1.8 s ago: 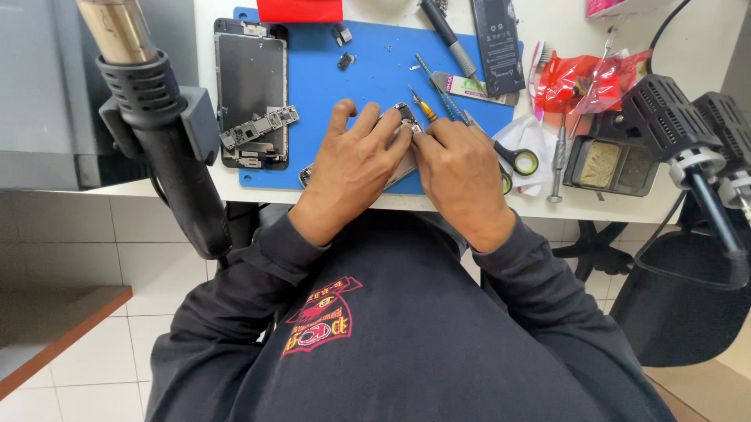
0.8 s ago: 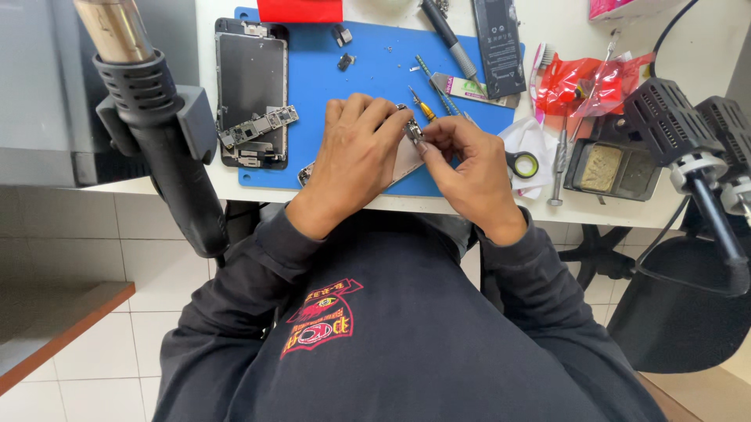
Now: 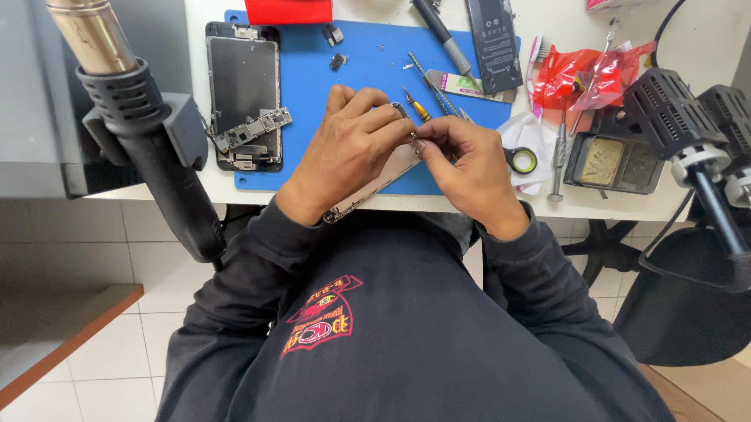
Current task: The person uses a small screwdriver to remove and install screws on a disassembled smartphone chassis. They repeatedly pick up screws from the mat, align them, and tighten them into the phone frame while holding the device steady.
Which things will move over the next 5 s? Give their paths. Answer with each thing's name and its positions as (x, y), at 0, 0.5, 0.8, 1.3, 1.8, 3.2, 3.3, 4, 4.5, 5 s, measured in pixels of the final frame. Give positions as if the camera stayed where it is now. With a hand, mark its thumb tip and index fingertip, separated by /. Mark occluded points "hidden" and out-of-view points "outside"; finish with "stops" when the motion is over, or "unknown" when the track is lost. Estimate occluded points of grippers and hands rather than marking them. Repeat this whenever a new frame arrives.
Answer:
left hand: (414, 130)/(406, 135) (406, 127)/(409, 122) (401, 121)/(400, 110) (409, 118)/(404, 106) (408, 119)/(406, 106) (390, 129)/(398, 130) (391, 129)/(398, 127) (404, 129)/(396, 130) (401, 133)/(402, 132) (405, 138)/(421, 122)

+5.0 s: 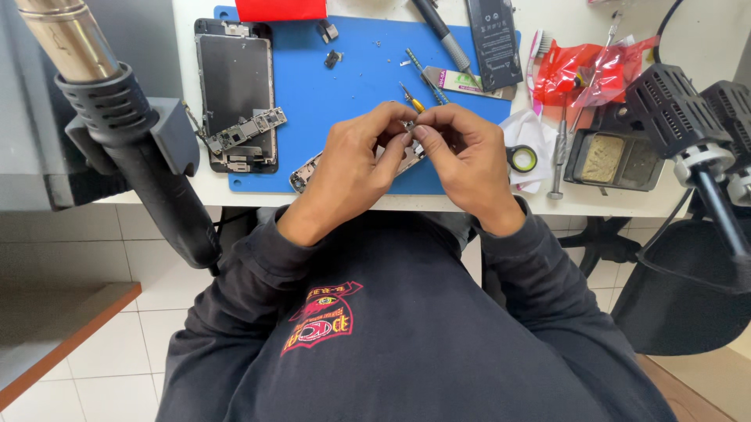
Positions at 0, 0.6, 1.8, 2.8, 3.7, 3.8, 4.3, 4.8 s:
left hand: (404, 136)/(420, 120) (403, 126)/(409, 119) (402, 131)/(394, 129) (389, 123)/(386, 136) (388, 125)/(392, 127) (388, 126)/(392, 130) (386, 127)/(391, 125) (382, 126)/(387, 126)
right hand: (418, 126)/(415, 125) (417, 132)/(418, 128) (414, 137)/(419, 137) (413, 142)/(416, 136) (414, 145)/(410, 134) (414, 145)/(410, 134) (407, 145)/(411, 133) (405, 145)/(410, 133)

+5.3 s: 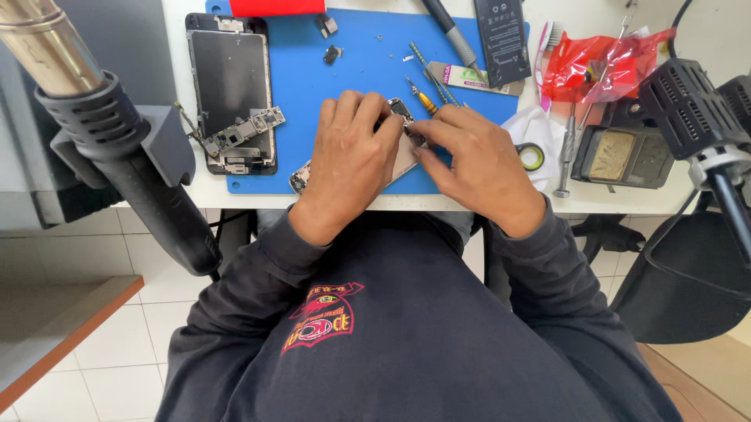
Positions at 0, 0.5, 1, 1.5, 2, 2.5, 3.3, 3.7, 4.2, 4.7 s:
left hand: (393, 123)/(393, 130) (393, 122)/(390, 127) (396, 122)/(392, 125) (402, 121)/(398, 123) (402, 120)/(406, 115) (410, 133)/(405, 132) (404, 126)/(404, 139) (402, 125)/(405, 117) (402, 125)/(398, 126) (410, 128)/(399, 131)
right hand: (418, 147)/(414, 134) (421, 150)/(418, 122) (419, 148)/(419, 123) (421, 140)/(421, 123) (421, 127)/(421, 122) (422, 116)/(416, 116) (412, 133)/(413, 129) (422, 138)/(422, 133) (418, 138)/(419, 134) (415, 140)/(418, 135)

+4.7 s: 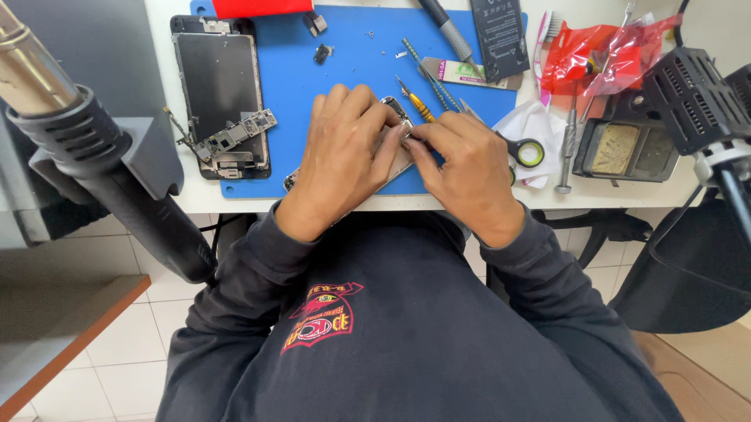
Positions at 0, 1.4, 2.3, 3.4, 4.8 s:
rose-gold smartphone chassis: (354, 159) (355, 161) (354, 162) (353, 161) (381, 158)
small metal bracket: (404, 129) (407, 130) (405, 127) (400, 125) (363, 85)
left hand: (404, 127)/(394, 130) (399, 115)/(391, 127) (399, 116)/(391, 128) (390, 131)/(389, 129) (347, 87)/(355, 80)
right hand: (411, 138)/(413, 133) (409, 141)/(412, 127) (409, 142)/(409, 132) (406, 144)/(405, 133) (370, 85)/(371, 79)

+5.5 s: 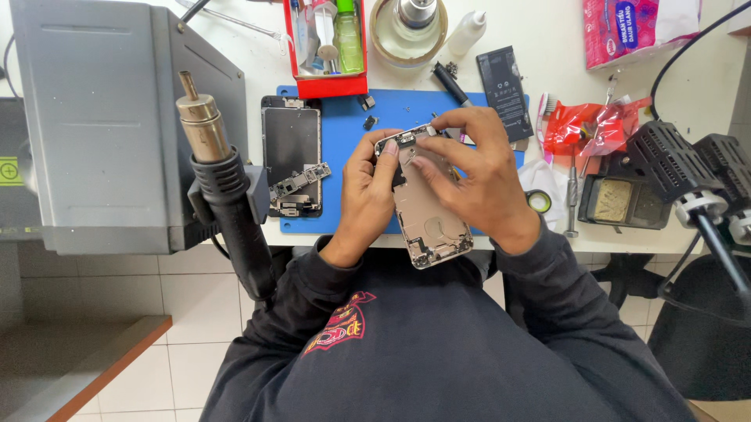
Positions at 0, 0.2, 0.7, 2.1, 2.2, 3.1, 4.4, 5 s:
rose-gold smartphone chassis: (424, 196) (428, 188) (434, 186) (452, 188) (452, 188) (458, 176) (453, 184) (454, 189)
small metal bracket: (406, 138) (408, 137) (413, 139) (436, 146) (436, 146) (438, 153) (431, 158) (430, 165)
left hand: (393, 145)/(408, 134) (395, 145)/(406, 131) (401, 150)/(411, 135) (424, 157)/(431, 141) (422, 158)/(430, 142) (427, 163)/(440, 146) (428, 166)/(440, 152) (428, 175)/(438, 153)
right hand: (416, 153)/(421, 142) (415, 154)/(430, 148) (441, 149)/(453, 155) (451, 158)/(460, 139) (452, 157)/(457, 141) (442, 162)/(448, 141) (432, 170)/(440, 153) (439, 172)/(436, 162)

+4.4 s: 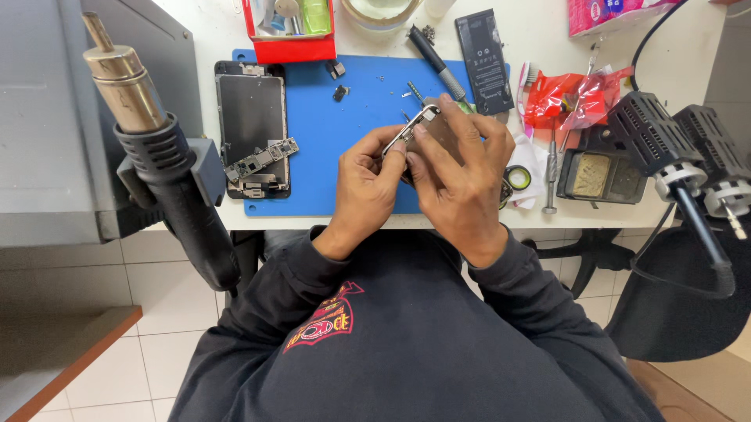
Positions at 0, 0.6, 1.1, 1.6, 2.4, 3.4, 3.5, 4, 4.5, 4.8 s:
rose-gold smartphone chassis: (431, 163) (432, 169) (429, 179) (425, 180) (424, 184) (414, 192) (412, 195) (408, 201) (399, 201) (393, 196)
small metal bracket: (407, 135) (406, 142) (402, 147) (400, 143) (401, 145) (399, 142) (400, 141) (403, 149) (398, 147) (399, 141)
left hand: (404, 144)/(416, 128) (404, 154)/(415, 130) (399, 160)/(413, 131) (395, 152)/(406, 135) (394, 157)/(409, 136) (388, 153)/(410, 133) (385, 153)/(406, 131) (391, 159)/(405, 126) (381, 152)/(394, 114) (379, 154)/(385, 122)
right hand: (408, 148)/(416, 129) (415, 150)/(412, 139) (414, 152)/(410, 143) (411, 159)/(406, 145) (407, 162)/(411, 148) (426, 145)/(423, 123) (424, 145)/(420, 126) (415, 142)/(415, 133) stops

